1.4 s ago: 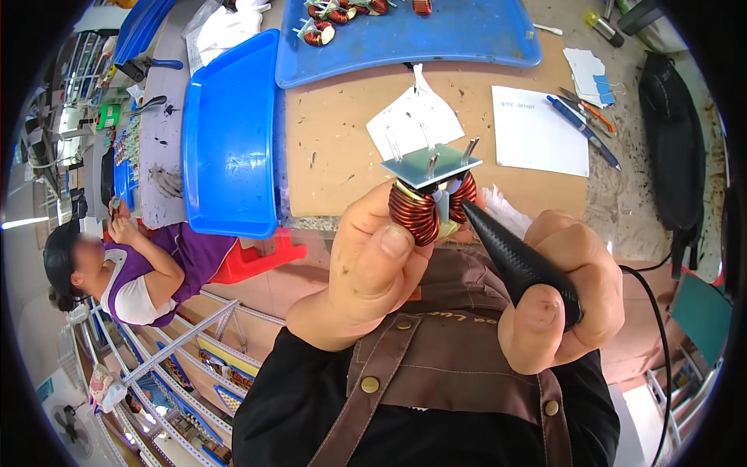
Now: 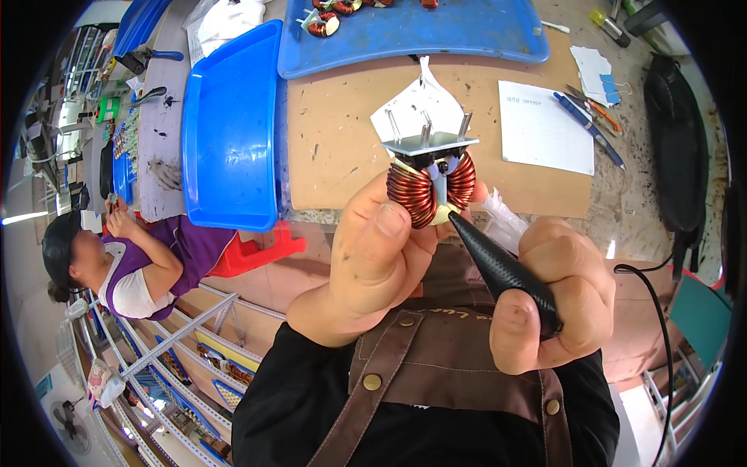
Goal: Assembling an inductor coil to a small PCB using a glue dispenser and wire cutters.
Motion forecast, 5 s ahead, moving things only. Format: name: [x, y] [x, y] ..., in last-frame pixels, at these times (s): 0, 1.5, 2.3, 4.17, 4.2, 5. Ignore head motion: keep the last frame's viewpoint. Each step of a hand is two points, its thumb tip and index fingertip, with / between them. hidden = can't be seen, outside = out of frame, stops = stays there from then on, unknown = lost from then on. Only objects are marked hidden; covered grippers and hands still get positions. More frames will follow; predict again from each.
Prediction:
copper inductor coil on green PCB: [431, 179] [434, 179] [455, 168] [457, 184] [457, 185] [452, 188]
black cone-shaped glue dispenser bag: [507, 274] [605, 194] [574, 163] [522, 252] stops
left hand: [383, 209]/[448, 150] [375, 205]/[449, 150] [472, 213]/[417, 130] [473, 245]/[424, 166] stops
right hand: [507, 298]/[543, 297] [610, 257]/[575, 207] [503, 193]/[549, 175] [531, 275]/[550, 276] [530, 275]/[550, 277] [531, 269]/[555, 279]

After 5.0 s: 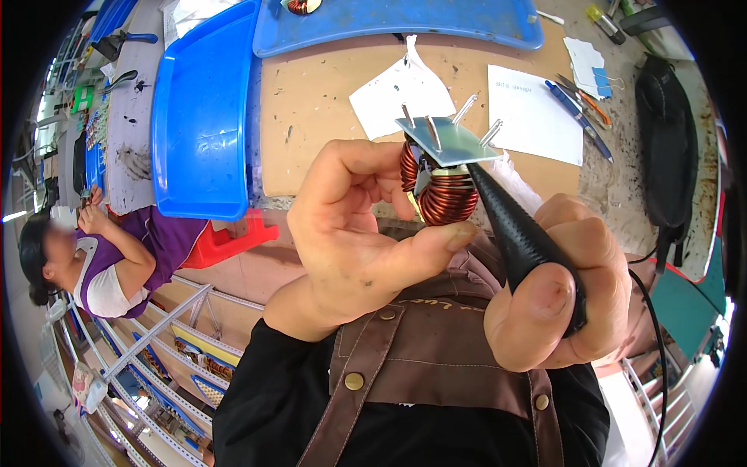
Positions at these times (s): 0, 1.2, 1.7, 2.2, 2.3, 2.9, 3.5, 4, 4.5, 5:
left hand: [466, 239]/[407, 150] [476, 276]/[405, 151] [461, 246]/[408, 152] [452, 247]/[401, 147] [453, 251]/[404, 150] [443, 247]/[408, 154] [407, 190]/[446, 135] [402, 204]/[442, 145] [406, 202]/[452, 148] [400, 209]/[442, 144]
right hand: [538, 265]/[560, 276] [545, 283]/[553, 271] [549, 283]/[552, 278] [553, 289]/[550, 278] [554, 289]/[551, 280] [548, 283]/[550, 278] [550, 285]/[557, 280] [536, 277]/[546, 271] [537, 279]/[550, 274] [540, 283]/[550, 275]

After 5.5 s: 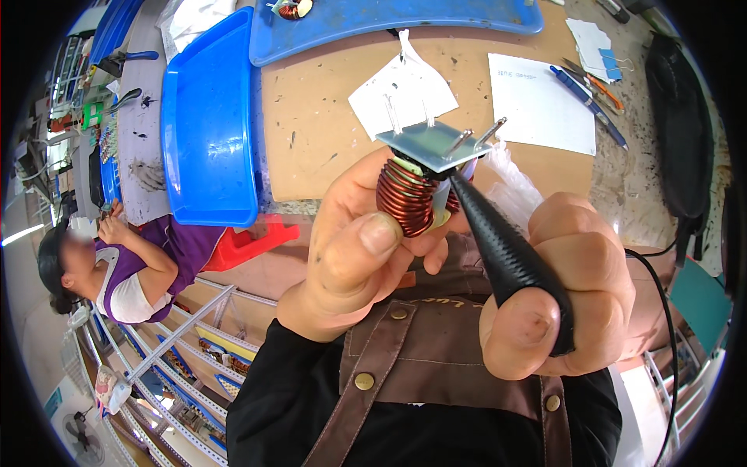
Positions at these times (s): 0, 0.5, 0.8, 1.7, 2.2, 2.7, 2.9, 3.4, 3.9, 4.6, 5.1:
copper inductor coil on green PCB: [423, 177] [420, 178] [423, 176] [422, 176] [419, 179] [418, 180] [414, 179] [422, 178] [421, 175] [438, 172] [435, 174]
black cone-shaped glue dispenser bag: [514, 259] [512, 256] [519, 260] [510, 253] [525, 251] [527, 250] [525, 247] [558, 250] [537, 234] [575, 253] [520, 242]
left hand: [372, 222]/[435, 152] [371, 214]/[445, 157] [374, 216]/[442, 149] [346, 231]/[437, 156] [337, 226]/[441, 151] [329, 233]/[443, 154] [321, 229]/[437, 152] [334, 201]/[456, 161] [343, 196]/[455, 155] [370, 201]/[464, 156] [374, 213]/[449, 154]
right hand: [524, 305]/[547, 288] [529, 289]/[550, 281] [536, 295]/[557, 290] [544, 279]/[562, 281] [542, 277]/[562, 278] [547, 274]/[564, 273] [544, 270]/[562, 274] [572, 314]/[571, 282] [552, 253]/[563, 259] [597, 348]/[576, 281] [535, 282]/[548, 262]

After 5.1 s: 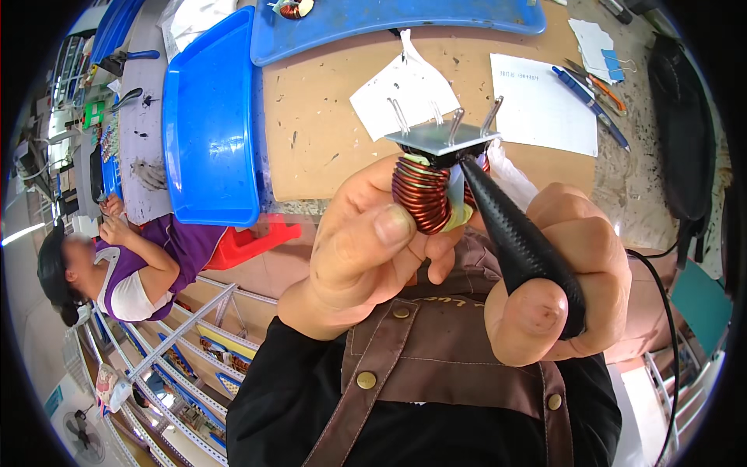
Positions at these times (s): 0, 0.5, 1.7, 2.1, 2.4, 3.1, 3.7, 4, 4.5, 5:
copper inductor coil on green PCB: [438, 175] [439, 175] [445, 168] [430, 158] [429, 161] [437, 173] [437, 173] [438, 172] [439, 178] [436, 179]
black cone-shaped glue dispenser bag: [523, 246] [526, 238] [547, 277] [664, 247] [628, 251] [512, 264] [505, 257] [513, 257] stops
left hand: [376, 215]/[452, 155] [386, 216]/[457, 158] [467, 251]/[392, 156] [441, 208]/[366, 108] [449, 216]/[373, 126] [467, 252]/[391, 163] [468, 251]/[390, 161] [471, 259]/[389, 164] [469, 259]/[389, 161] [462, 255]/[385, 161]
right hand: [537, 287]/[551, 266] [533, 263]/[553, 261] [567, 361]/[562, 310] [667, 354]/[610, 275] [633, 356]/[589, 276] [512, 341]/[536, 293] [507, 336]/[529, 282] [518, 332]/[532, 278] [522, 322]/[540, 274] [518, 312]/[540, 278]

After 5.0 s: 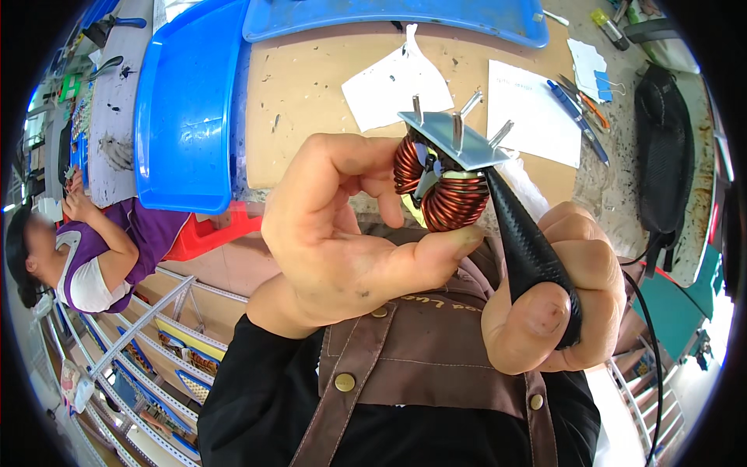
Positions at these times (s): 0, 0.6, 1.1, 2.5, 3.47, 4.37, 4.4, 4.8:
copper inductor coil on green PCB: [445, 172] [453, 174] [416, 182] [410, 180] [408, 182] [386, 114] [382, 102] [315, 71]
black cone-shaped glue dispenser bag: [532, 255] [691, 180] [659, 193] [529, 260] hidden [672, 126] [671, 112] hidden
left hand: [468, 252]/[388, 149] [454, 214]/[391, 114] [362, 180]/[426, 145] [299, 152]/[445, 230] [311, 159]/[429, 239] [306, 166]/[416, 94] [309, 150]/[414, 83] [330, 153]/[278, 18]
right hand: [541, 308]/[546, 277] [704, 249]/[660, 220] [685, 259]/[653, 201] [567, 321]/[549, 282] unknown

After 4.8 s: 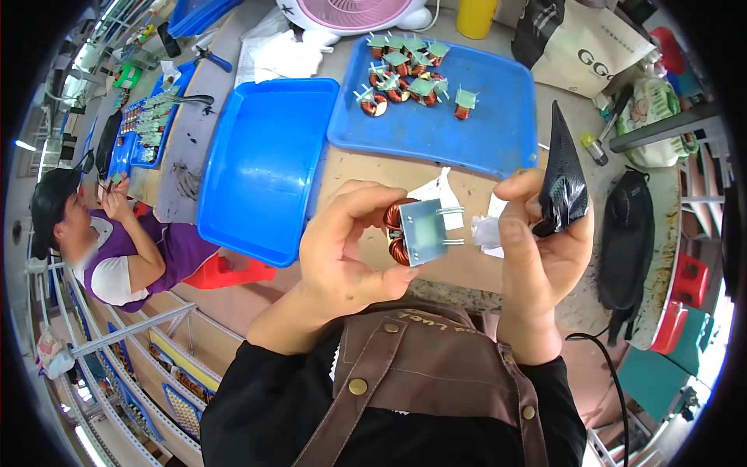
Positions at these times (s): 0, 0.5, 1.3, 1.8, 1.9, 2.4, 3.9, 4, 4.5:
copper inductor coil on green PCB: [414, 232] [352, 249] [404, 155] [426, 169] [429, 173] [430, 182] [424, 181] [425, 181] [419, 173]
black cone-shaped glue dispenser bag: [563, 177] [460, 206] [465, 82] [581, 177] [568, 196] [503, 207] [596, 147] [587, 150] [549, 166]
left hand: [419, 271]/[395, 187] [333, 289]/[366, 218] [418, 196]/[393, 148] [438, 205]/[402, 180] [442, 211]/[404, 181] [443, 223]/[400, 184] [439, 225]/[398, 180] [440, 226]/[400, 176] [430, 219]/[394, 154]
right hand: [505, 220]/[539, 186] [402, 249]/[421, 225] [422, 129]/[438, 97] [608, 241]/[573, 187] [586, 266]/[556, 217] [505, 223]/[527, 239] [627, 205]/[560, 204] [627, 201]/[562, 192] [560, 195]/[532, 187]

